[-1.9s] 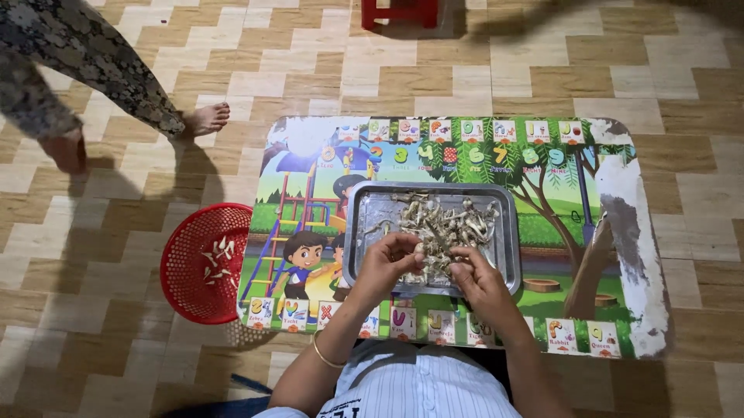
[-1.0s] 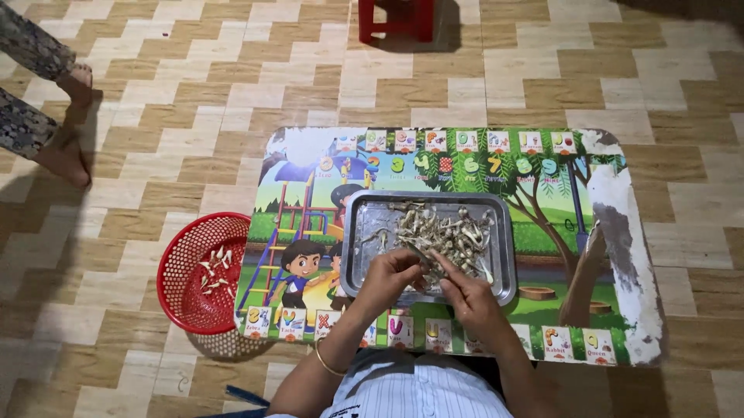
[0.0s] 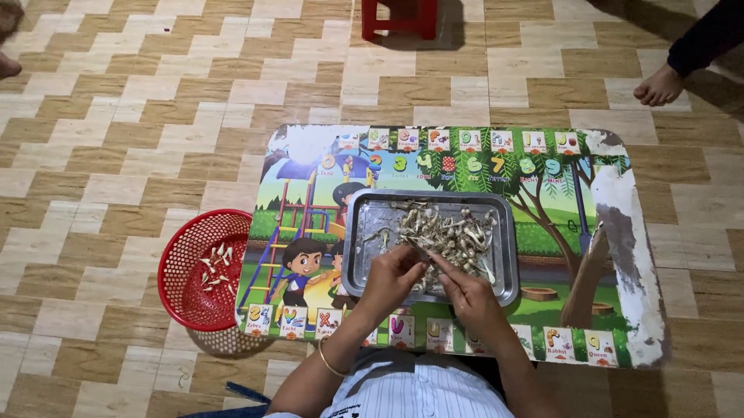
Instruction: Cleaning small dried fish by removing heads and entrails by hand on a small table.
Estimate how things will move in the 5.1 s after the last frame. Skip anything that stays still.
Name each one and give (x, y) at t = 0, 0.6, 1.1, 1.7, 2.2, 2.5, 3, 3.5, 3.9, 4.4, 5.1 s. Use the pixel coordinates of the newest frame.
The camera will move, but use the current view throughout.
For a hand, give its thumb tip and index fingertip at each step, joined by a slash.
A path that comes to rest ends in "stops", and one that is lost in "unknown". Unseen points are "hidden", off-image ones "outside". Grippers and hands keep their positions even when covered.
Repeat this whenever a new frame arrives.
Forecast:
yellow-handled knife: (450, 280) (448, 274) (447, 269) (446, 292) (459, 281) (446, 285) (458, 290) (442, 281) (444, 275) (465, 286) (470, 292)
small pale dried fish: (423, 259) (414, 251) (414, 247) (417, 250) (415, 252) (419, 257) (418, 256) (417, 263) (415, 261) hidden hidden
left hand: (424, 265)/(424, 258) (422, 260)/(417, 242) (417, 254)/(411, 240) (419, 253)/(417, 242) (416, 258)/(416, 245) (418, 261)/(423, 251) (419, 261)/(421, 248) (419, 267)/(425, 262) (420, 269)/(424, 258) (249, 226)/(247, 218) (6, 269)/outside
right hand: (447, 281)/(433, 256) (484, 215)/(462, 196) (438, 270)/(425, 237) (443, 259)/(427, 241) (448, 272)/(435, 242) (437, 274)/(425, 250) (445, 278)/(440, 254) (437, 280)/(428, 254) (438, 283)/(431, 257) (463, 259)/(445, 258) (466, 264)/(447, 270)

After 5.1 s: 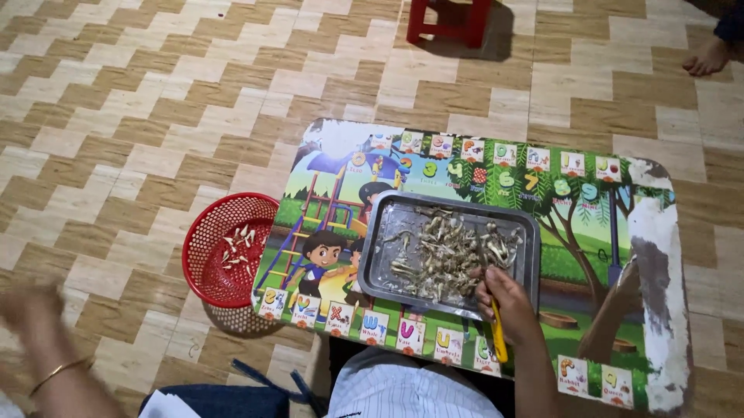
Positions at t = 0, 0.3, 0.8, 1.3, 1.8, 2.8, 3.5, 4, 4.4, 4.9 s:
yellow-handled knife: (492, 301) (494, 303) (489, 305) (486, 290) (484, 295) (467, 290) (468, 292) (486, 293) (484, 298) (482, 310)
left hand: (58, 225)/(26, 219) (276, 73)/(276, 58) (448, 268)/(450, 246) (439, 269)/(449, 259) (444, 271)/(453, 264) (446, 278)/(453, 265) (445, 271)/(450, 253) (442, 266)/(448, 248) (446, 275)/(452, 259) (448, 279)/(454, 260)
right hand: (491, 273)/(471, 276) (495, 277)/(476, 273) (485, 282)/(475, 251) (483, 281)/(475, 250) (480, 282)/(472, 253) (459, 297)/(454, 261) (461, 287)/(454, 256) (474, 287)/(467, 254) (478, 293)/(461, 265) (480, 295)/(461, 269)

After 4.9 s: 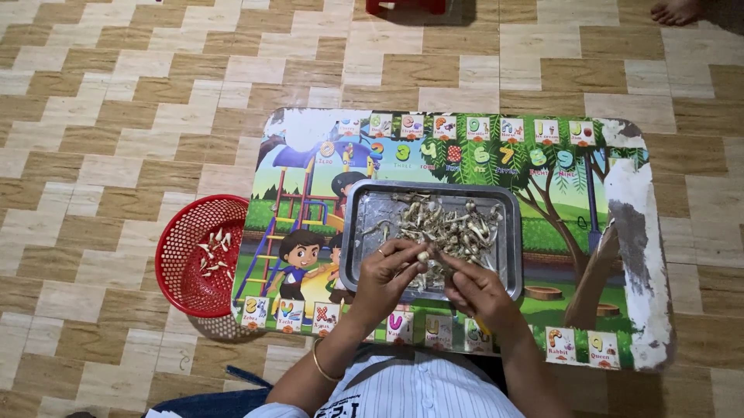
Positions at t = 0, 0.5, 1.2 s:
yellow-handled knife: (462, 291) (450, 283) (438, 286)
right hand: (458, 276)/(438, 252) (441, 286)/(429, 249) (434, 291)/(430, 252)

